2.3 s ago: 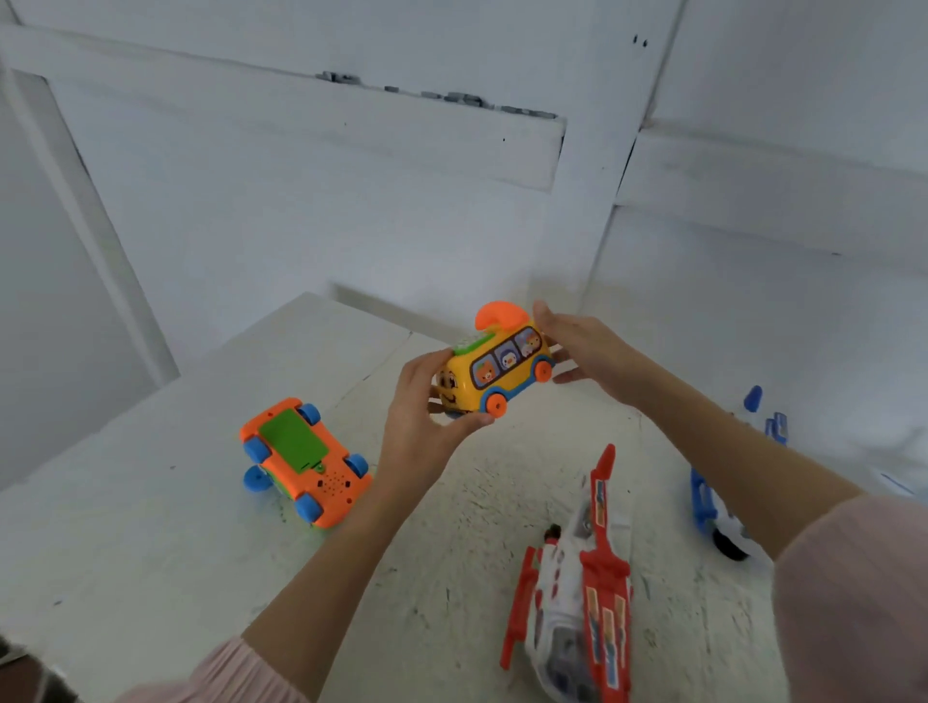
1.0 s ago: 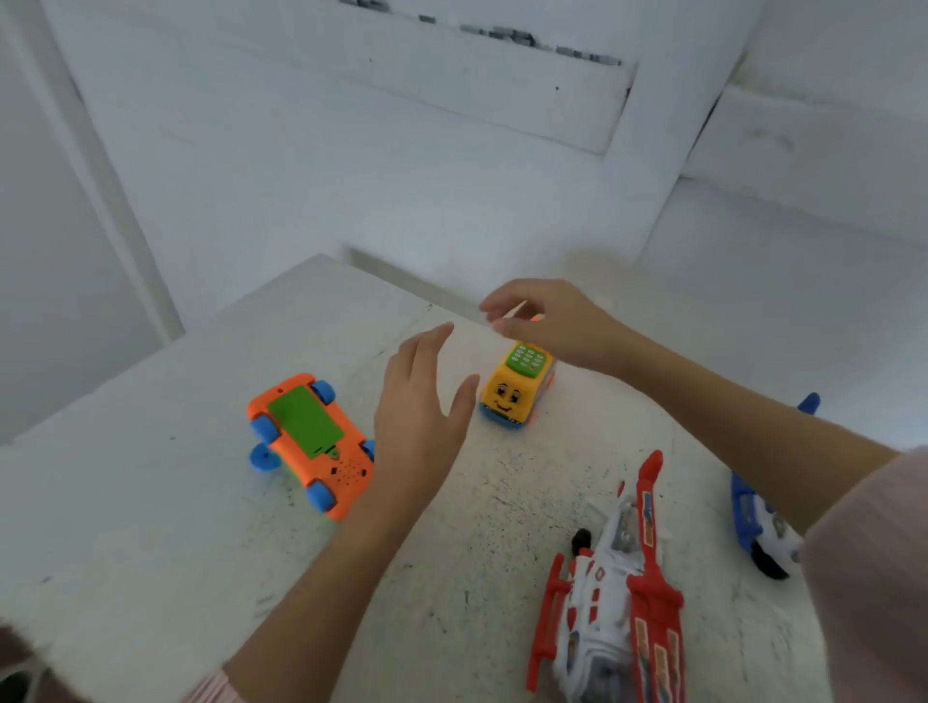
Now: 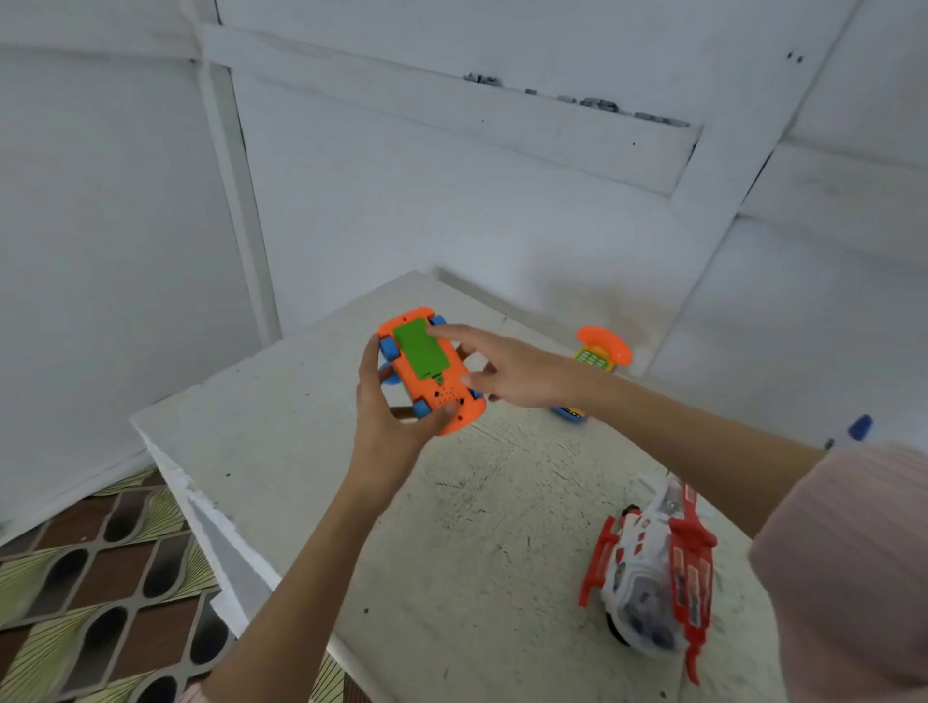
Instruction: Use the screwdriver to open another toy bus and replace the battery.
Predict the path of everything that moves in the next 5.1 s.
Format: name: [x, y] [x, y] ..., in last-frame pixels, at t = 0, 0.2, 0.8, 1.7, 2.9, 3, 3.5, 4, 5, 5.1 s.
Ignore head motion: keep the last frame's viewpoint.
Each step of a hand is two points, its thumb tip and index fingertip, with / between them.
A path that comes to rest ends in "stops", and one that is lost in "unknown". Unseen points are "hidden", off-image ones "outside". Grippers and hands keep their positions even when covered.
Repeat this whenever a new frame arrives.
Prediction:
green toy bus with orange base: [431, 370] [481, 336] outside outside outside outside outside outside outside outside
green battery cover: [420, 348] [472, 310] outside outside outside outside outside outside outside outside
left hand: [453, 399]/[385, 329] [501, 379]/[427, 280] outside outside outside outside outside outside outside outside
right hand: [458, 371]/[429, 323] [496, 336]/[471, 275] outside outside outside outside outside outside outside outside

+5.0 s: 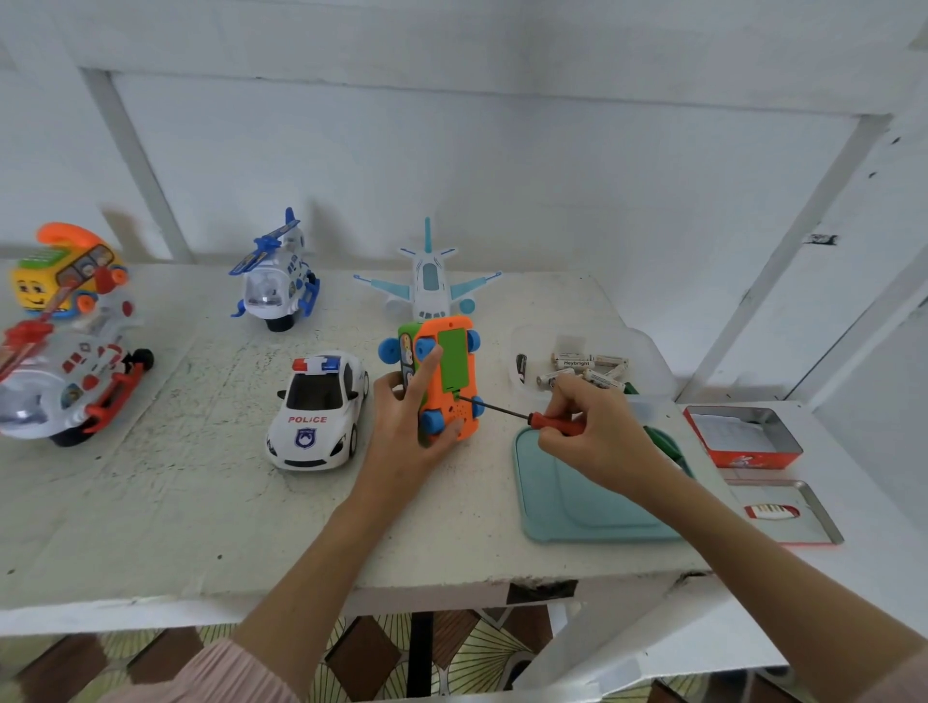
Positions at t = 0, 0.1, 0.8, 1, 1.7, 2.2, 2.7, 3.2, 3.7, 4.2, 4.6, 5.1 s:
red-handled screwdriver: [523, 416] [525, 417] [524, 415] [524, 408] [518, 403] [520, 399] [524, 396] [525, 401] [524, 399] [523, 392] [527, 404] [531, 414]
left hand: [455, 419]/[435, 353] [457, 419]/[438, 355] [462, 419]/[443, 348] [466, 419]/[438, 350] [459, 419]/[433, 351] [461, 416]/[434, 349] [459, 420]/[434, 351] [462, 422]/[432, 349] [455, 420]/[433, 354] [459, 423]/[429, 351] [460, 423]/[438, 354] [455, 412]/[418, 344]
right hand: [545, 431]/[558, 429] [544, 431]/[558, 428] [535, 393]/[540, 441] [533, 422]/[534, 407] [517, 392]/[533, 403] [519, 400]/[521, 374] [521, 405]/[520, 362] [523, 370]/[529, 372] [519, 398]/[530, 396] [527, 382]/[522, 373] [538, 395]/[524, 379] [549, 421]/[538, 411]

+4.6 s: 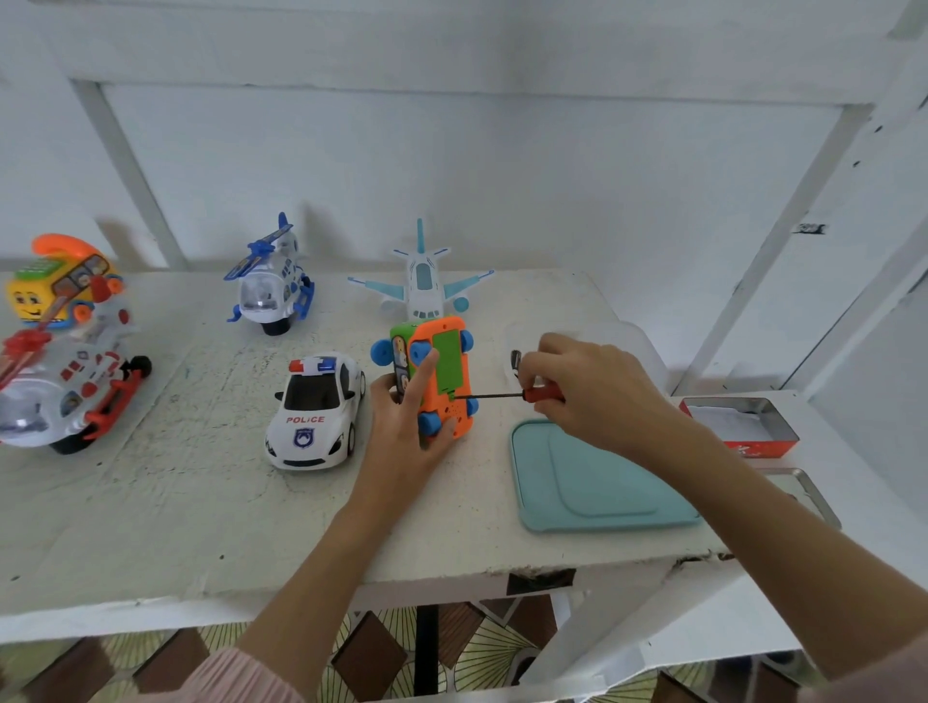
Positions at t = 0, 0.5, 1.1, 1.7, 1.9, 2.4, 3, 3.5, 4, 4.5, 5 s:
green toy bus with orange base: [435, 377] [439, 377] [434, 377] [433, 376] [433, 376] [431, 373] [429, 373] [432, 375] [434, 378] [437, 378] [419, 344]
red-handled screwdriver: [519, 394] [525, 405] [510, 404] [504, 401] [503, 406] [495, 411] [489, 407] [500, 390] [487, 388] [516, 394] [553, 445]
green battery cover: [448, 361] [437, 356] [429, 356] [429, 355] [428, 355] [426, 351] [423, 348] [426, 351] [429, 352] [453, 370] [487, 431]
white AA battery: hidden hidden hidden hidden hidden hidden hidden hidden hidden [433, 343] [419, 318]
white AA battery: hidden hidden hidden hidden hidden hidden hidden hidden hidden [421, 354] [406, 323]
left hand: [456, 418]/[432, 351] [451, 408]/[413, 342] [443, 407]/[410, 345] [448, 405]/[403, 342] [450, 403]/[404, 340] [442, 402]/[401, 340] [436, 395]/[396, 339] [440, 397]/[401, 339] [439, 400]/[403, 338] [442, 402]/[403, 341] [434, 369]/[390, 305]
right hand: [531, 387]/[518, 372] [543, 412]/[531, 403] [513, 409]/[503, 404] [507, 401]/[499, 397] [511, 408]/[509, 410] [504, 414]/[506, 423] [496, 412]/[497, 416] [495, 392]/[492, 378] [478, 389]/[439, 354] [506, 395]/[468, 364] [539, 446]/[498, 421]

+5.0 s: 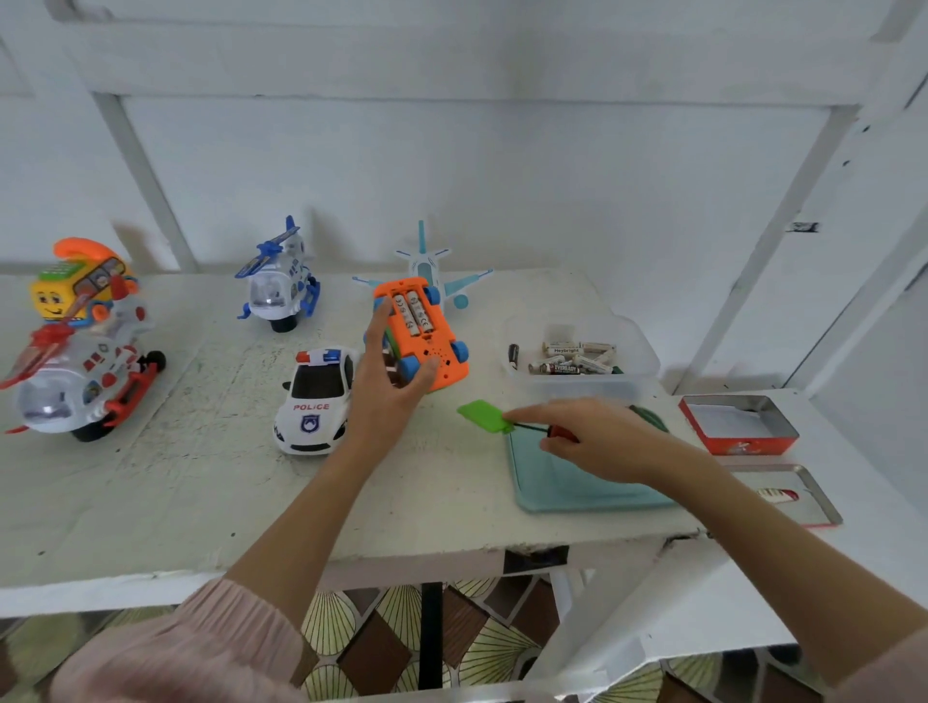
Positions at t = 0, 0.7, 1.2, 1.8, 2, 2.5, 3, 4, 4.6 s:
green toy bus with orange base: [419, 335] [424, 335] [458, 329] [510, 287] [525, 274] [546, 270] [559, 252] [553, 260] [557, 268]
red-handled screwdriver: [547, 429] [527, 383] [538, 303] [599, 253] [626, 244] [661, 278] [618, 272] [637, 247] [647, 259]
green battery cover: [484, 417] [436, 448] stops
white AA battery: [419, 310] [434, 314] [475, 310] [528, 276] [546, 269] [573, 299] hidden hidden hidden
white AA battery: [406, 315] [421, 314] [461, 310] [518, 274] [536, 267] [557, 262] [568, 235] [560, 249] [565, 268]
left hand: [433, 359]/[391, 297] [435, 368]/[405, 291] [465, 367]/[447, 290] [502, 323]/[525, 243] [512, 309]/[543, 236] [531, 299]/[565, 236] [553, 286]/[573, 212] [541, 295]/[560, 230] [537, 305]/[575, 247]
right hand: [533, 430]/[494, 407] [540, 393]/[534, 383] [538, 309]/[540, 306] [619, 252]/[601, 247] [638, 243]/[628, 247] [666, 280]/[663, 284] [613, 282]/[614, 280] [633, 256]/[635, 257] [648, 268]/[649, 269]

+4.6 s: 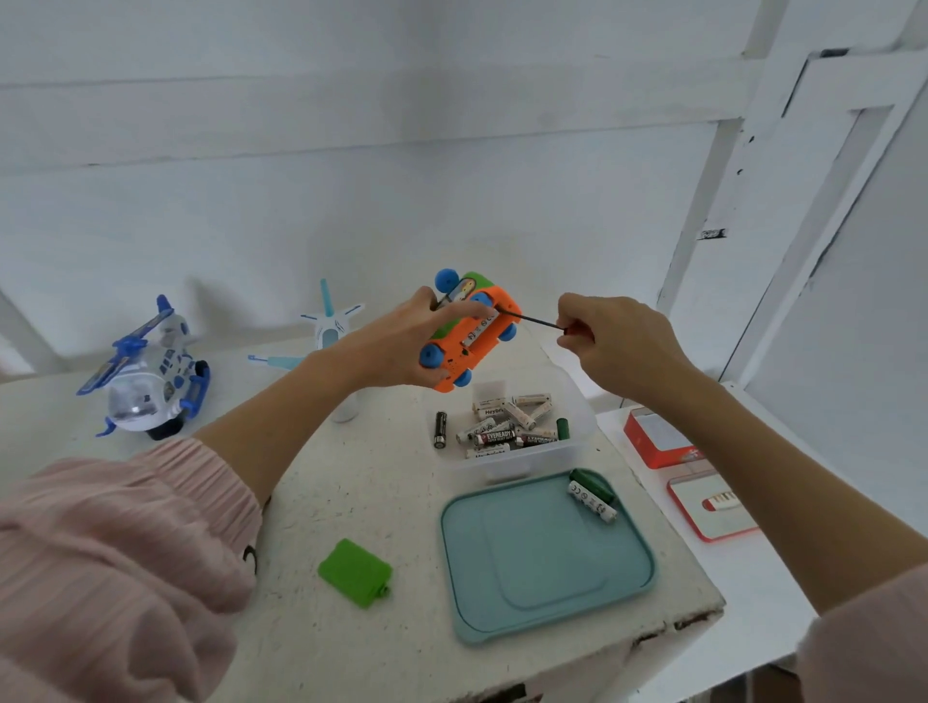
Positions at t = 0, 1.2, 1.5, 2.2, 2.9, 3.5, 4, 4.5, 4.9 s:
green toy bus with orange base: [470, 329] [360, 313] [280, 358] [274, 402] [450, 382] [450, 392] [468, 412] [480, 414] [490, 416]
red-handled screwdriver: [558, 328] [354, 491] [198, 604] [164, 681] [272, 665] stops
white AA battery: [592, 500] [592, 500] [592, 500] [592, 500] [582, 503] [555, 462] [486, 376] [485, 379] [501, 384]
left hand: [455, 372]/[486, 303] [372, 353]/[334, 271] [298, 404]/[240, 318] [295, 449]/[232, 360] [463, 423]/[416, 336] [459, 433]/[415, 343] [479, 457]/[440, 368] [490, 458]/[448, 368] [502, 461]/[465, 369]
right hand: [565, 323]/[566, 325] [456, 444]/[434, 438] [379, 487]/[365, 483] [383, 513]/[367, 499] [585, 517]/[560, 471] [554, 480]/[529, 455] [497, 364]/[492, 347] [482, 367]/[491, 359] [502, 377]/[505, 379]

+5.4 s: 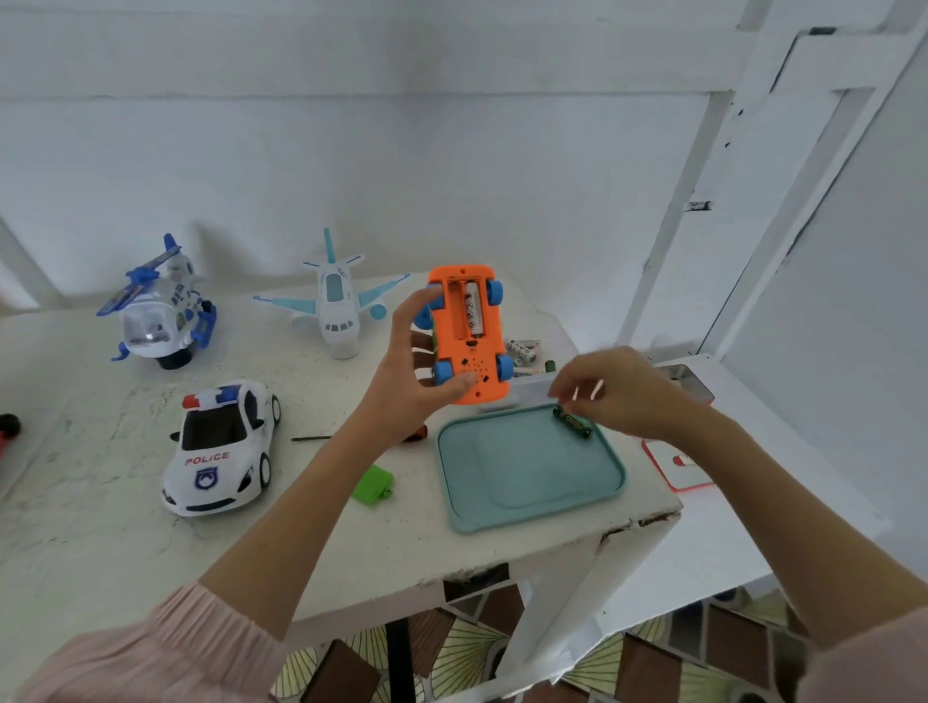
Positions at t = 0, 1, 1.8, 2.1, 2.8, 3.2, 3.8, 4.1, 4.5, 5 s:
green toy bus with orange base: [467, 333] [463, 334] [462, 334] [461, 334] [464, 336] [461, 337] [278, 347] [248, 365] [259, 365] [310, 394]
green battery cover: [373, 484] [373, 484] [373, 484] [373, 484] [373, 484] [373, 484] [373, 484] [360, 472] [366, 471] [410, 345]
white AA battery: [474, 309] [469, 309] [466, 295] [466, 296] [465, 297] [466, 298] [268, 322] [234, 339] [245, 339] [296, 368]
green AA battery: [573, 422] [529, 326] [455, 306] [454, 312] [453, 312] [453, 310] [254, 326] [221, 343] [233, 346] [286, 373]
left hand: [475, 375]/[444, 296] [473, 375]/[440, 296] [471, 372]/[437, 292] [471, 372]/[437, 291] [476, 376]/[437, 288] [472, 375]/[438, 282] [304, 390]/[218, 291] [278, 404]/[181, 309] [290, 406]/[198, 316] [336, 433]/[261, 348]
right hand: [568, 400]/[549, 394] [520, 335]/[533, 302] [471, 330]/[470, 325] [466, 332]/[463, 327] [460, 331]/[460, 325] [462, 335]/[458, 331] [375, 458]/[360, 446] [346, 510]/[343, 461] [355, 508]/[356, 477] [418, 350]/[398, 341]

